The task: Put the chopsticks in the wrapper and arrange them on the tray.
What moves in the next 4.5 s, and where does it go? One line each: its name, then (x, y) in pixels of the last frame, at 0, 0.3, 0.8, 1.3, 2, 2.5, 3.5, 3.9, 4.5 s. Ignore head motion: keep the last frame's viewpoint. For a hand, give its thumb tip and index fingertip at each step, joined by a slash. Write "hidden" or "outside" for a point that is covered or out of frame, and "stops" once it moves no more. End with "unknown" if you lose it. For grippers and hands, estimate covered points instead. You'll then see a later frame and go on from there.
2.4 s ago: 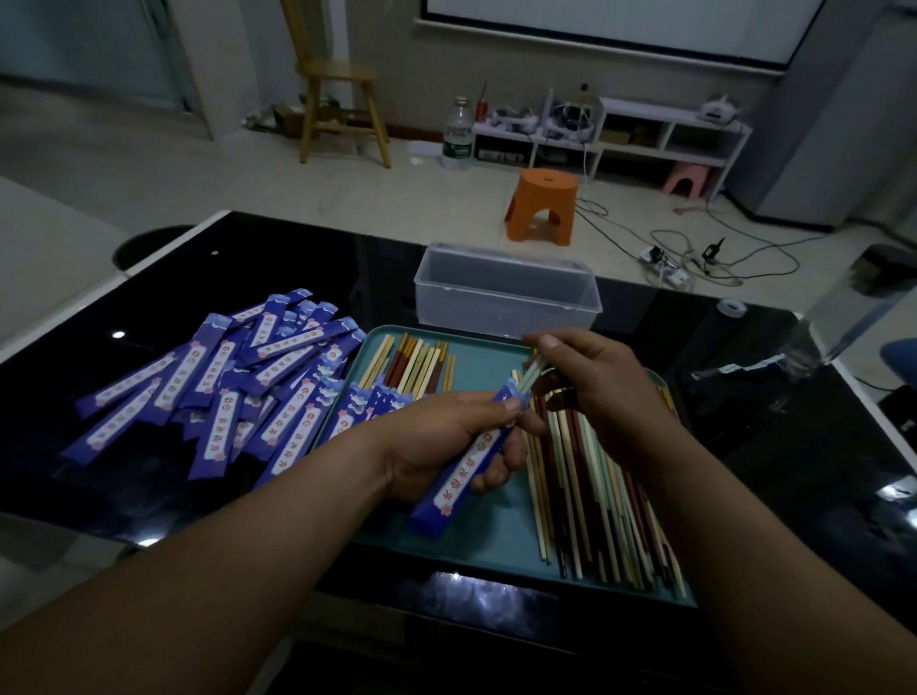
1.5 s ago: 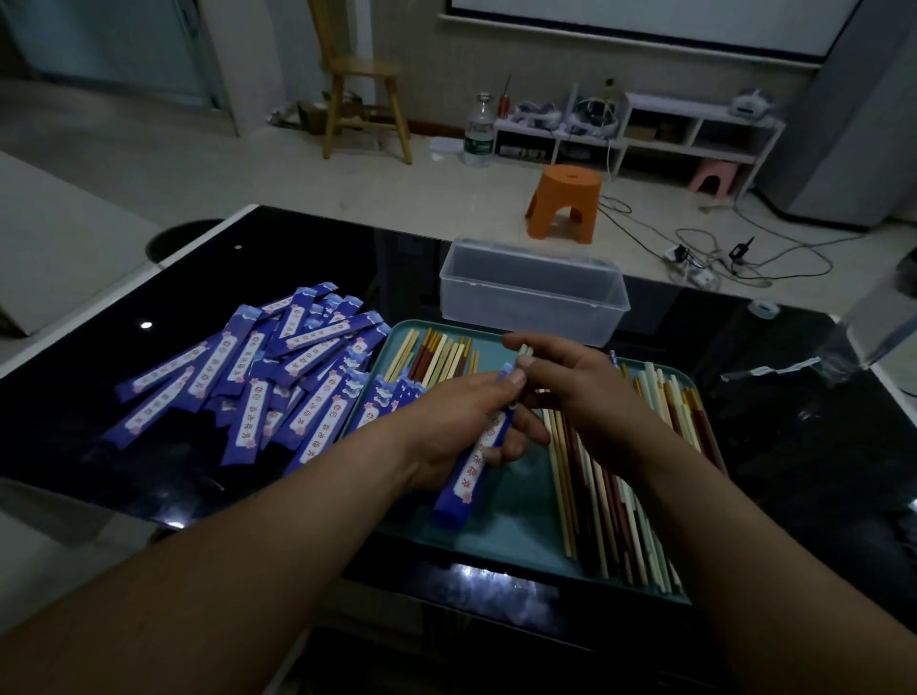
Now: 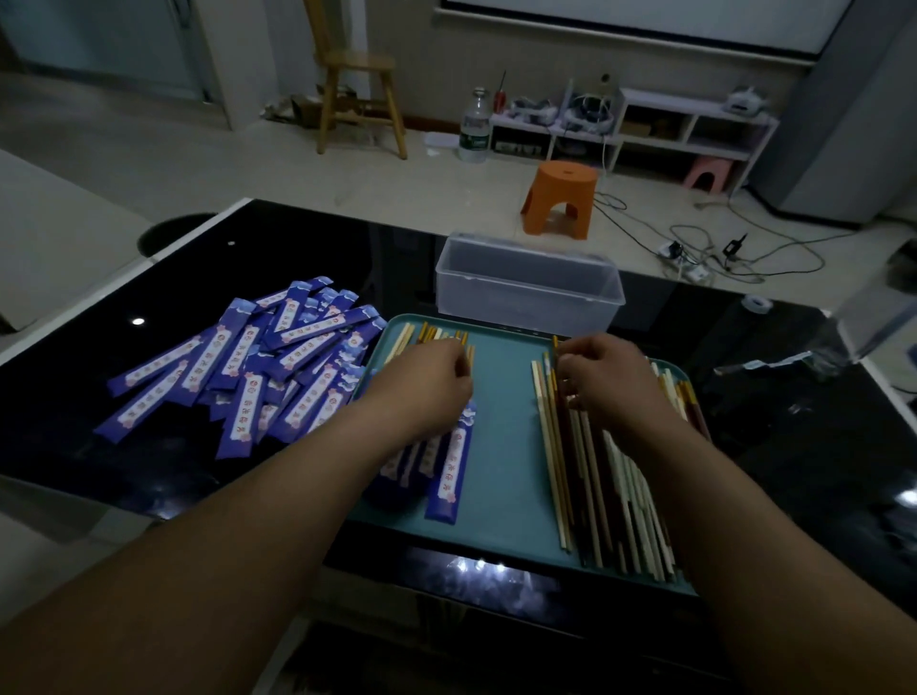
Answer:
light wooden chopstick pair: hidden hidden hidden hidden (568, 407) (557, 385) (515, 357) (517, 361) (529, 360)
purple paper wrapper: hidden hidden hidden hidden hidden hidden hidden (321, 443) (365, 361)
left hand: (462, 373)/(463, 379) (538, 423)/(529, 412) (543, 434)/(530, 415) (546, 443)/(528, 432) (560, 409)/(539, 433) (542, 398)/(551, 415) (356, 388)/(330, 382) (354, 395)/(327, 397) (389, 328)/(376, 335)
right hand: (565, 360)/(554, 353) (580, 399)/(561, 403) (560, 423)/(560, 429) (570, 401)/(570, 409) (581, 392)/(600, 418) (556, 359)/(557, 374) (493, 347)/(493, 374) (495, 351)/(494, 377) (507, 347)/(506, 373)

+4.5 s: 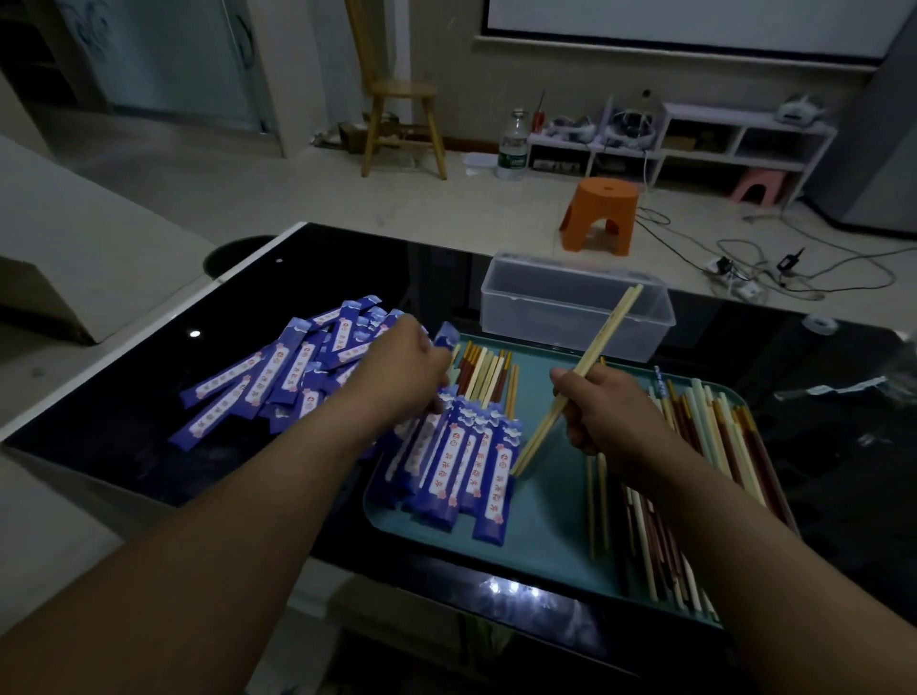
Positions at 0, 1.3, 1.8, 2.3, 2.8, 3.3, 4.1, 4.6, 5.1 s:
light wooden chopstick pair: (577, 381) (667, 344) (644, 355) (595, 384) (567, 404) (522, 355) (496, 378) hidden hidden
purple paper wrapper: (415, 380) (492, 425) (496, 435) (509, 464) (506, 468) (492, 439) (490, 468) (486, 482) (492, 458)
left hand: (438, 347)/(427, 354) (556, 409)/(536, 421) (551, 398)/(557, 418) (552, 421)/(555, 430) (548, 423)/(551, 435) (520, 385)/(522, 388) (490, 396)/(494, 395) (515, 397)/(515, 400) (635, 458)/(629, 446)
right hand: (554, 368)/(554, 394) (654, 328)/(641, 347) (614, 337)/(606, 361) (602, 345)/(585, 373) (624, 351)/(603, 341) (535, 393)/(529, 416) (507, 442)/(512, 463) (630, 405)/(623, 409) (640, 446)/(642, 453)

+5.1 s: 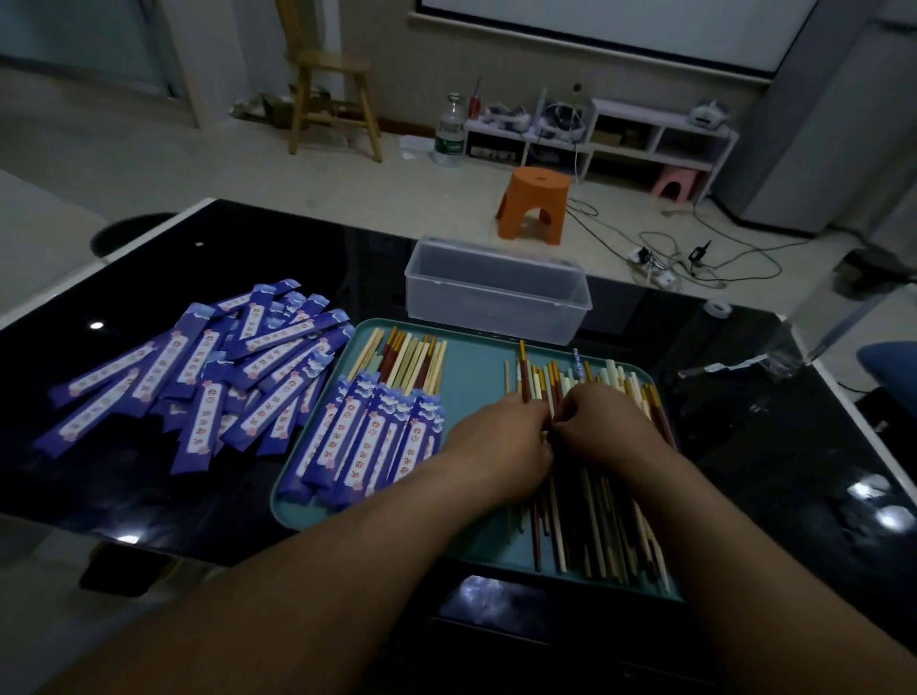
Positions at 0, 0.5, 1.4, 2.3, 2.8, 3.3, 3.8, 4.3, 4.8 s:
pale green chopstick pair: hidden hidden (526, 390) (507, 380) (504, 380) (511, 381) (543, 376) (502, 361) (474, 349)
left hand: (551, 437)/(546, 426) (537, 432)/(529, 421) (517, 431)/(510, 434) (504, 396)/(498, 409) (498, 395)/(494, 401) (509, 392)/(500, 399) (525, 392)/(525, 402) (466, 367)/(475, 386) (313, 373)/(296, 355)
right hand: (558, 425)/(559, 432) (563, 424)/(563, 432) (535, 421)/(547, 435) (512, 419)/(511, 432) (544, 423)/(543, 433) (523, 410)/(546, 436) (542, 399)/(532, 398) (498, 340)/(489, 359) (464, 333)/(452, 353)

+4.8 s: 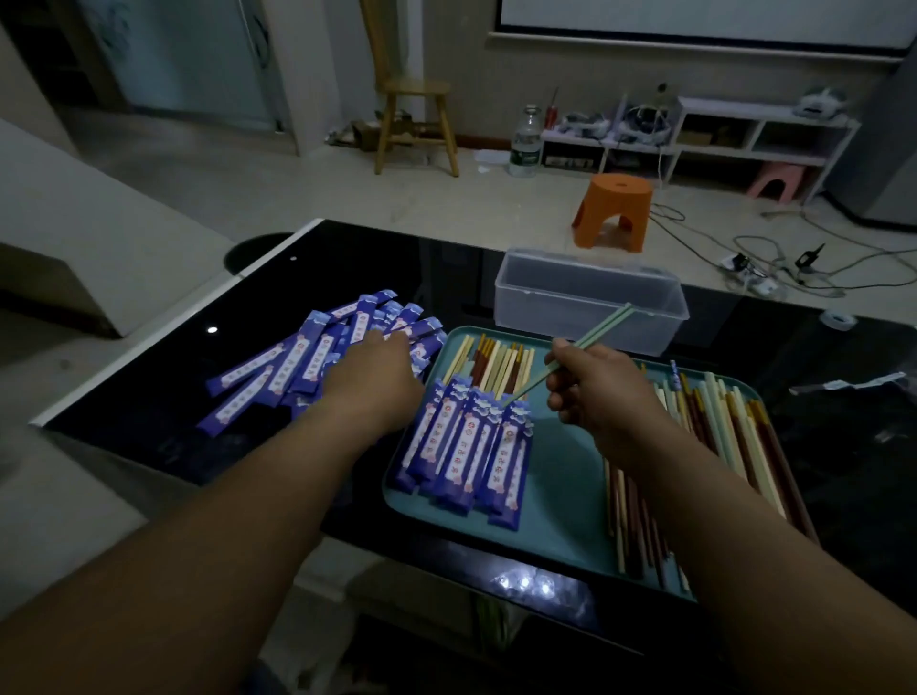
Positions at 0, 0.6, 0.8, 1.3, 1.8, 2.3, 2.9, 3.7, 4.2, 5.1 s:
pale green chopstick pair: (567, 357) (549, 356) (555, 352) (635, 343) (641, 341) (581, 370) (552, 373) (524, 361) (507, 367) hidden
purple paper wrapper: hidden (410, 375) (412, 363) (502, 382) (508, 382) (522, 422) (505, 431) (504, 426) (493, 432) (495, 431)
left hand: (415, 375)/(400, 358) (405, 398)/(386, 384) (421, 375)/(400, 363) (526, 383)/(521, 365) (531, 390)/(529, 374) (545, 398)/(538, 413) (536, 394)/(533, 410) (470, 333)/(474, 347) (489, 355)/(494, 363) (620, 445)/(609, 461)
right hand: (559, 341)/(545, 360) (541, 341)/(528, 359) (549, 338)/(534, 358) (625, 328)/(609, 347) (632, 328)/(613, 342) (612, 331)/(599, 338) (572, 364)/(559, 339) (521, 409)/(521, 418) (535, 407)/(533, 409) (643, 440)/(658, 451)

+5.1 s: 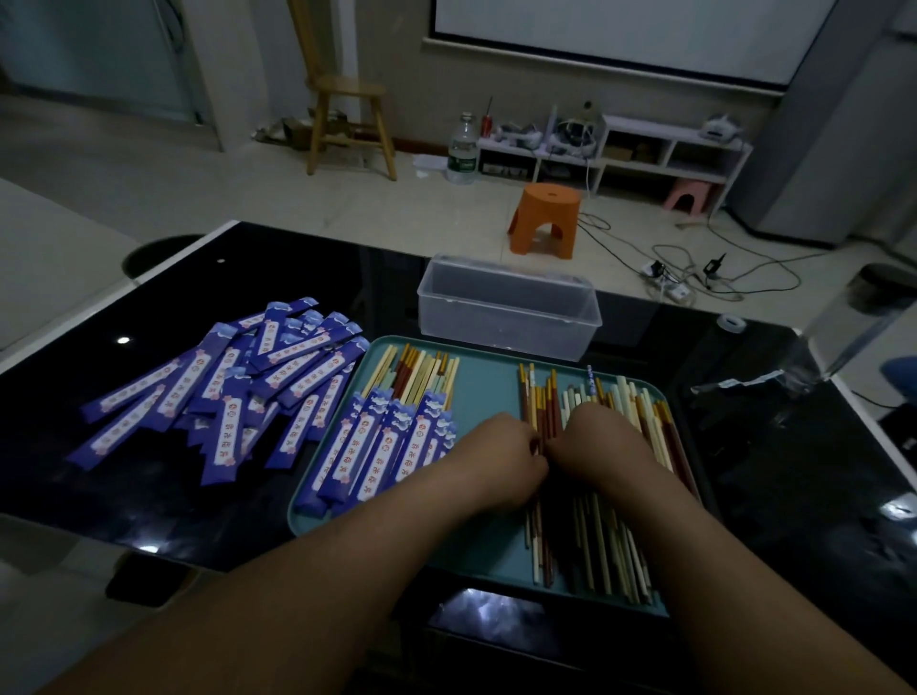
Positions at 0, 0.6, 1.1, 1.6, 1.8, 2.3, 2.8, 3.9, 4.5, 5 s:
dark red gold-topped chopstick pair: hidden (559, 412) (556, 417) (518, 358) (533, 347) (469, 328) (467, 333) (561, 341) (592, 334) (521, 359)
purple paper wrapper: hidden hidden hidden hidden hidden hidden (310, 363) (425, 392) (430, 425) (456, 461)
single brown chopstick: (534, 416) (503, 449) (495, 449) (497, 464) stops
left hand: (537, 453)/(528, 468) (537, 432)/(538, 419) (513, 431)/(505, 416) (469, 402)/(484, 395) (464, 396)/(476, 387) (306, 378)/(301, 344) (313, 397)/(292, 363) (442, 400)/(422, 390) (477, 411)/(464, 407) (491, 410)/(491, 426)
right hand: (560, 445)/(572, 456) (556, 431)/(573, 453) (544, 439)/(560, 450) (488, 377)/(494, 391) (484, 378)/(493, 403) (430, 364)/(445, 400) (430, 367)/(442, 403) (507, 354)/(495, 377) (546, 324)/(531, 350) (483, 351)/(462, 374)

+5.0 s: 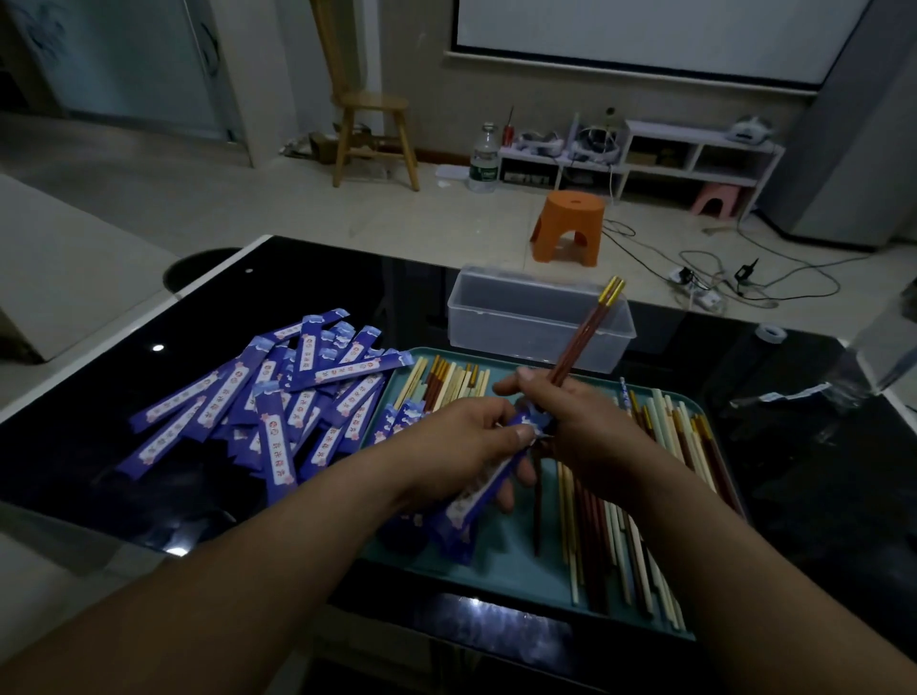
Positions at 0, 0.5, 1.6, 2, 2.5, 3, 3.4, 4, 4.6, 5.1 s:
dark red gold-topped chopstick pair: (559, 374) (545, 416) (534, 412) (526, 413) (417, 379) (423, 389) (424, 388) (424, 388) hidden hidden
purple paper wrapper: (490, 476) (482, 488) (473, 479) (470, 484) (375, 462) (392, 475) (393, 468) (393, 468) (393, 468) hidden
purple paper wrapper: (350, 370) (350, 370) (350, 370) (350, 370) (350, 370) (350, 370) (359, 369) (358, 376) (453, 400) (484, 426)
left hand: (528, 426)/(528, 442) (523, 447)/(519, 463) (514, 431)/(513, 450) (519, 429)/(517, 451) (408, 394)/(408, 404) (407, 398)/(404, 410) (344, 386)/(343, 367) (364, 383)/(340, 368) (439, 369)/(435, 378) (516, 429)/(493, 439)
right hand: (519, 366)/(497, 388) (585, 358)/(634, 310) (576, 366)/(567, 346) (558, 365)/(557, 347) (518, 387)/(515, 390) (507, 395)/(507, 394) (502, 400)/(501, 396) (497, 401)/(496, 400) (527, 384)/(515, 400) (597, 382)/(579, 401)

